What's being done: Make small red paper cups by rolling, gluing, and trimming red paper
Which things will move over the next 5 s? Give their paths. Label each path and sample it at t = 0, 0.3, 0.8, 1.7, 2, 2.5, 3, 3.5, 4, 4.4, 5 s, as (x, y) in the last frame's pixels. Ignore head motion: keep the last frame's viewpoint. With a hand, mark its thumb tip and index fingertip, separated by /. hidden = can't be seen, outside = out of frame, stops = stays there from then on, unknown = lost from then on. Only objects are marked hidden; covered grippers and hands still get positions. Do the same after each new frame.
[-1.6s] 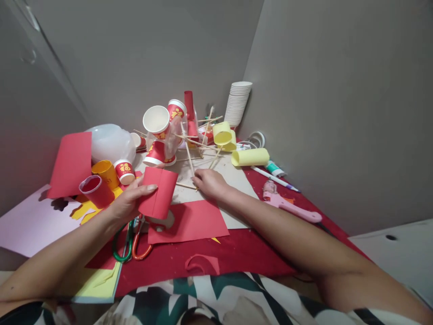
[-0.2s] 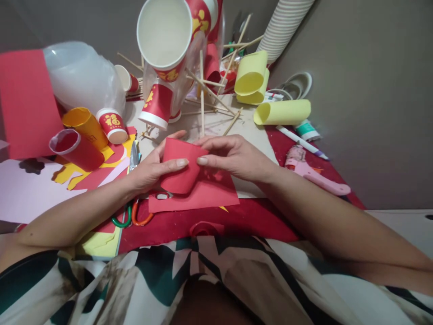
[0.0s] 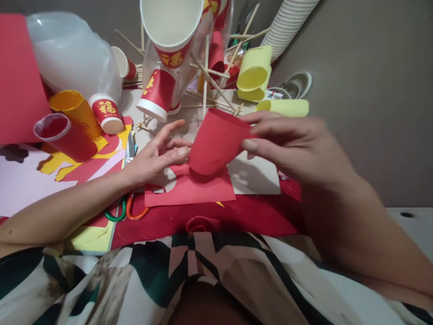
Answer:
red rolled paper cup: (216, 143) (245, 154) (209, 170) (192, 178) (198, 177) (201, 175) (193, 182) (193, 187) (192, 187) (202, 184) (202, 184)
left hand: (191, 153)/(188, 126) (182, 167)/(181, 163) (179, 166)/(188, 169) (170, 135)/(177, 117) (176, 193)/(195, 149) (174, 178)/(194, 152) (173, 175)/(195, 160) (175, 175)/(196, 163) (178, 161)/(193, 155) (182, 166)/(183, 165) (170, 178)/(171, 181)
right hand: (235, 147)/(239, 153) (269, 166)/(268, 171) (227, 182)/(222, 183) (212, 192)/(203, 182) (220, 188)/(211, 154) (204, 164)/(210, 169) (204, 169)/(204, 180) (202, 172)/(203, 180) (198, 174)/(201, 176) (233, 154)/(231, 163) (221, 170)/(219, 174)

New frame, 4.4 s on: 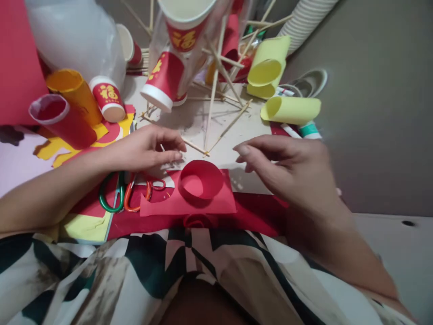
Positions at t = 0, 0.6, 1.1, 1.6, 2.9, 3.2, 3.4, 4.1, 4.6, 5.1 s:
red rolled paper cup: (200, 182) (200, 182) (200, 182) (200, 182) (204, 169) (214, 179) (222, 187) (212, 188) (208, 175) (212, 174)
left hand: (184, 159)/(185, 158) (171, 171)/(171, 174) (172, 174)/(172, 173) unknown
right hand: (239, 149)/(236, 159) (223, 166)/(221, 170) (223, 167)/(220, 169) (226, 156)/(225, 161) (246, 155)/(236, 164) (260, 155)/(250, 163) (282, 161)/(281, 155) (226, 174)/(220, 168) (218, 171)/(218, 173) (220, 172)/(216, 171)

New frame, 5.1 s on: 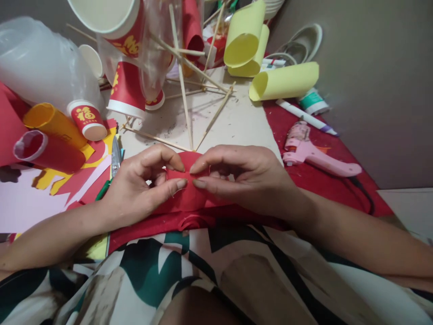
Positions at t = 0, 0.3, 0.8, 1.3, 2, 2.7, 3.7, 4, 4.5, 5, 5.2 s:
red rolled paper cup: (187, 184) (188, 185) (187, 184) (188, 188) (187, 187) (189, 189) (189, 193) stops
left hand: (190, 183)/(180, 175) (189, 185)/(182, 176) (188, 185)/(183, 175) (189, 186)/(182, 182) (188, 187)/(181, 178) (188, 188)/(194, 185) (191, 188)/(186, 183) (186, 188)/(189, 185) (185, 190)/(186, 191) (187, 192)/(182, 194) (187, 191)/(183, 194)
right hand: (194, 180)/(190, 181) (193, 180)/(188, 183) (194, 181)/(189, 176) (194, 183)/(200, 177) (192, 190)/(199, 171) (194, 185)/(201, 172) (190, 188)/(193, 183) (190, 189)/(192, 186) (191, 190)/(193, 191) (195, 187)/(197, 192) (197, 185)/(198, 190)

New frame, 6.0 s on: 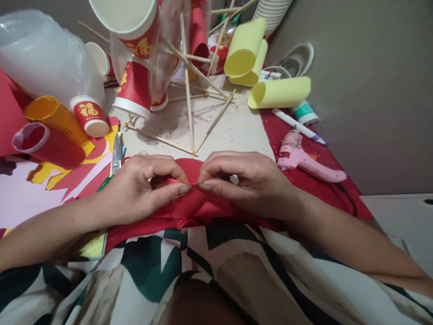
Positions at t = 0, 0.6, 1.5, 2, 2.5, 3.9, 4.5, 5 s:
red rolled paper cup: (187, 190) (188, 185) (186, 185) (187, 186) (186, 186) (189, 181) (187, 181) (187, 186)
left hand: (189, 186)/(184, 192) (188, 193)/(188, 175) (187, 188)/(186, 177) (190, 186)/(186, 177) (189, 185)/(188, 178) (184, 182)/(185, 184) (188, 191)/(190, 173) (190, 190)/(188, 181)
right hand: (199, 182)/(201, 189) (204, 177)/(205, 186) (200, 180)/(191, 180) (197, 182)/(192, 182) (194, 182)/(191, 181) (201, 179)/(204, 185) (200, 179)/(197, 185) (195, 183)/(195, 187)

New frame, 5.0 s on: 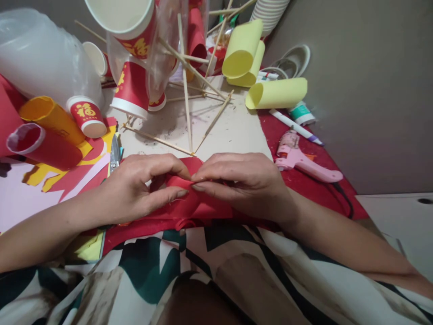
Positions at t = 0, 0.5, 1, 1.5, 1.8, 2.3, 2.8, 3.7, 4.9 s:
red rolled paper cup: (185, 188) (185, 188) (186, 184) (184, 186) (185, 193) (186, 191) (187, 196) (181, 198) (182, 197)
left hand: (189, 191)/(186, 182) (188, 186)/(184, 192) (185, 187)/(184, 189) (182, 191)/(185, 172) (186, 191)/(188, 184) (186, 187)/(182, 189) (186, 193)/(191, 184) (178, 197)/(187, 187) (183, 197)/(186, 186)
right hand: (193, 185)/(193, 188) (193, 186)/(194, 192) (195, 184)/(193, 188) (199, 178)/(198, 185) (192, 188)/(192, 191) (193, 184)/(197, 192) (197, 182)/(199, 191) (194, 189)/(201, 196) (196, 187)/(199, 195)

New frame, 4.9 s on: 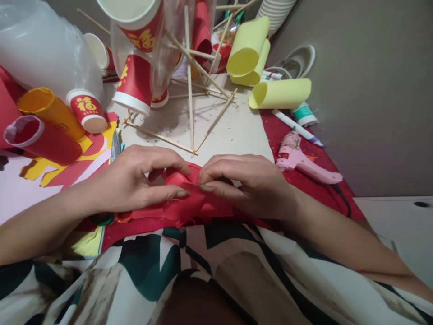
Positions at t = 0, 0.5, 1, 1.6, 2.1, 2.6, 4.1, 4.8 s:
left hand: (186, 195)/(189, 183) (185, 194)/(190, 187) (186, 188)/(186, 189) (187, 190)/(185, 191) (183, 193)/(190, 178) (185, 190)/(182, 186) (186, 187)/(183, 185) (189, 190)/(186, 192)
right hand: (199, 184)/(201, 193) (195, 186)/(196, 192) (195, 187)/(199, 193) (194, 191)/(194, 194) (196, 188)/(194, 184) (196, 186)/(199, 192) (197, 189)/(198, 190) (197, 191)/(200, 196)

